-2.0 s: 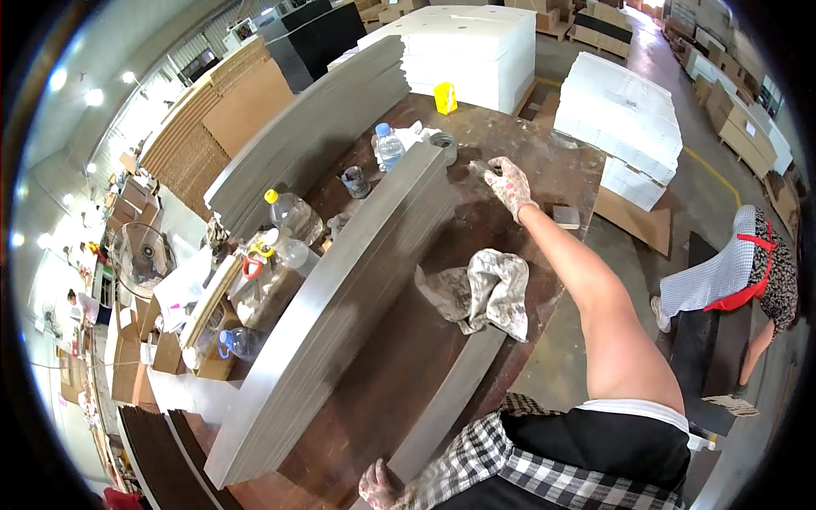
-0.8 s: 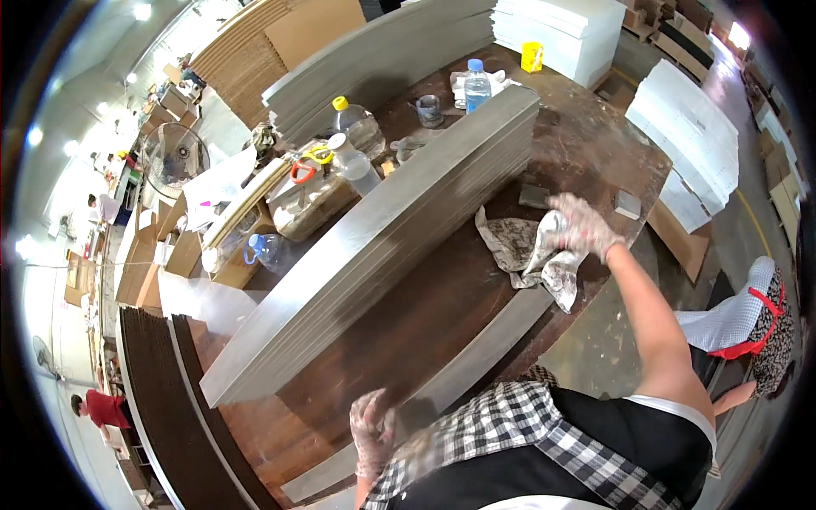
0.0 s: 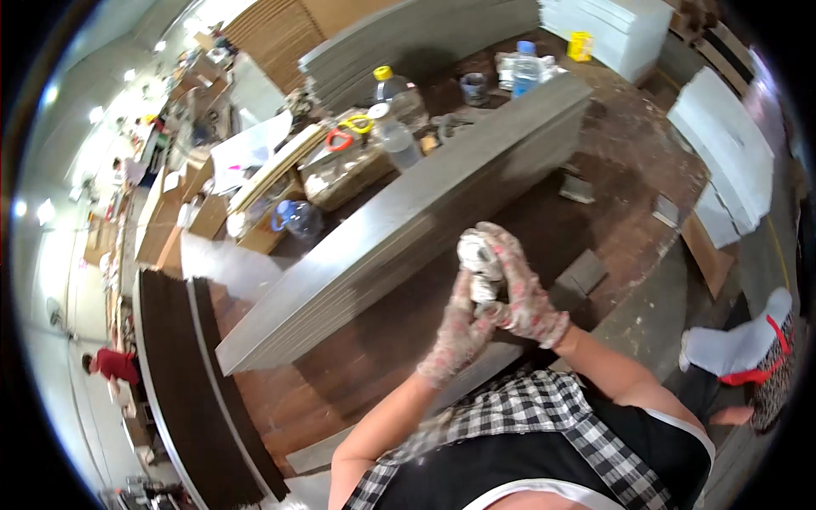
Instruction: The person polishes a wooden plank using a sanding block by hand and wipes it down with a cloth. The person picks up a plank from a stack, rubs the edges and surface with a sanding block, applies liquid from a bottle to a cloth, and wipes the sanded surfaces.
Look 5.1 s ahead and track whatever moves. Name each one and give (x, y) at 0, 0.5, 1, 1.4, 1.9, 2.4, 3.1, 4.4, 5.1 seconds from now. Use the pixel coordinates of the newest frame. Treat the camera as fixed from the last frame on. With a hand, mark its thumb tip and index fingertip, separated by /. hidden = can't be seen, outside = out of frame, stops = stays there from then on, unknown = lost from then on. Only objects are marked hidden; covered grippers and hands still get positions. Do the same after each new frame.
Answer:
stained white cloth: (482, 265) (506, 292) (516, 296) (507, 336) (497, 373) (497, 356) (466, 381) (552, 331) (507, 351)
clear bottle with white cap: (395, 138) (395, 138) (367, 86) (356, 356) (377, 350) (416, 341) (387, 393) (326, 393) (325, 396)
left hand: (494, 304)/(475, 259) (383, 123)/(348, 86) (292, 84)/(281, 50) (324, 342)/(311, 305) (408, 357)/(358, 324) (425, 354)/(399, 325) (383, 392)/(381, 355) (354, 386)/(316, 383) (342, 412)/(319, 406)
right hand: (476, 303)/(485, 240) (489, 294)/(489, 258) (504, 297)/(498, 262) (488, 320)/(481, 283) (491, 342)/(480, 317) (492, 321)/(481, 289) (464, 356)/(455, 337) (541, 328)/(532, 319) (495, 361)/(477, 357)

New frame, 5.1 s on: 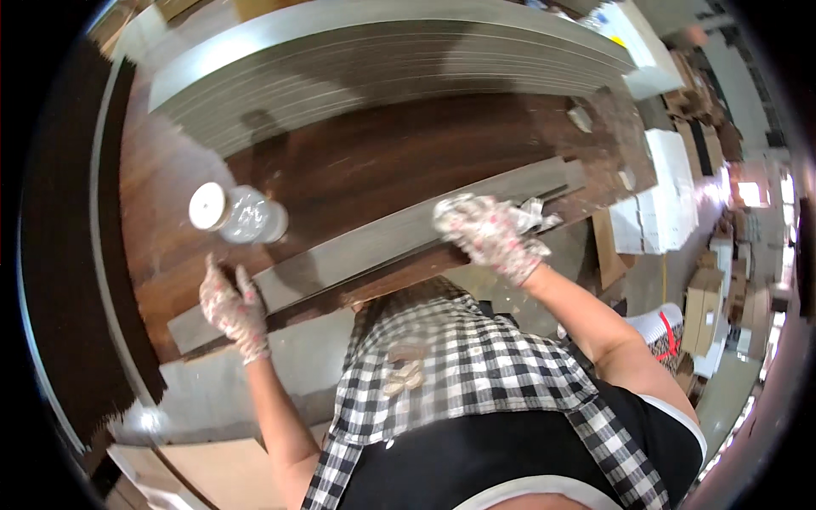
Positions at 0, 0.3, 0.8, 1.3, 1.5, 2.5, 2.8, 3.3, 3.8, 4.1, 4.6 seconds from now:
stained white cloth: (495, 219) (403, 245) (367, 249) (373, 254) (515, 218) (552, 204) (561, 202) (483, 221) (563, 197) (575, 199) (554, 201)
clear bottle with white cap: (242, 214) (242, 214) (242, 214) (242, 214) (242, 214) (242, 214) (242, 214) (242, 214) (276, 197) (473, 117) (637, 131)
left hand: (238, 267)/(209, 252) (240, 268)/(215, 254) (242, 261)/(221, 246) (239, 268)/(223, 253) (233, 272)/(220, 258) (238, 261)/(224, 246) (231, 266)/(219, 251) (246, 272)/(203, 248) (275, 208)/(240, 186) (438, 153)/(423, 121) (620, 150)/(618, 123)
right hand: (458, 236)/(441, 223) (387, 265)/(363, 260) (366, 269)/(340, 271) (340, 296)/(311, 289) (468, 212)/(453, 202) (501, 173)/(497, 158) (511, 166)/(511, 150) (404, 216)/(395, 211) (479, 189)/(476, 170) (486, 190)/(483, 170) (481, 189)/(476, 166)

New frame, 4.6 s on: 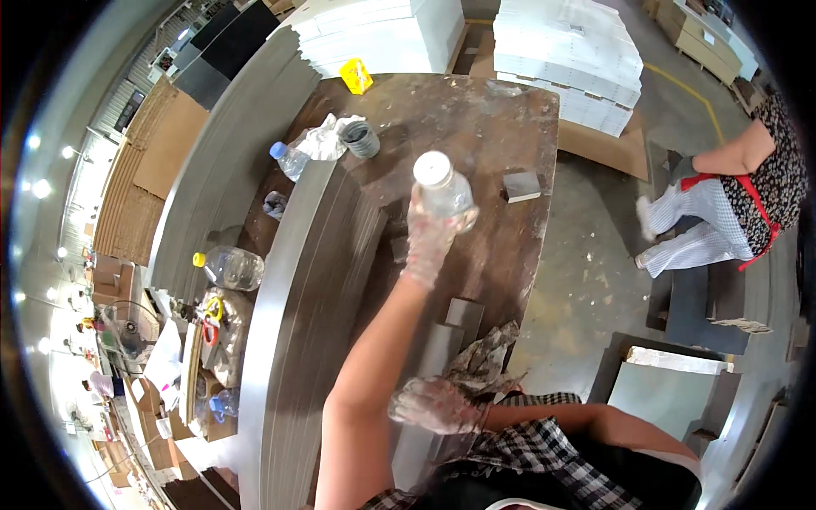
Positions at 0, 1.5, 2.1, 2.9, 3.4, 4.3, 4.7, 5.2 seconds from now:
worn gray sanding block: (405, 253) (405, 253) (431, 215) (386, 491) outside (404, 455) (388, 494) outside
stained white cloth: (465, 376) (365, 471) (351, 459) stops
clear bottle with white cap: (444, 189) (502, 198) stops
long gray wooden plank: (418, 446) (418, 446) (418, 446) (400, 493) (382, 489) (411, 456) (409, 475) (402, 471)
left hand: (469, 208)/(436, 176) (366, 492)/(360, 465) (372, 483)/(326, 485) (418, 508)/(384, 503) outside (423, 476)/(387, 465) (422, 487)/(390, 478) (412, 503)/(384, 491)
right hand: (418, 413)/(399, 400) (376, 500)/(349, 500) (438, 223)/(424, 196) (403, 488)/(374, 482) outside (419, 452)/(399, 434) (402, 496)/(378, 473) outside

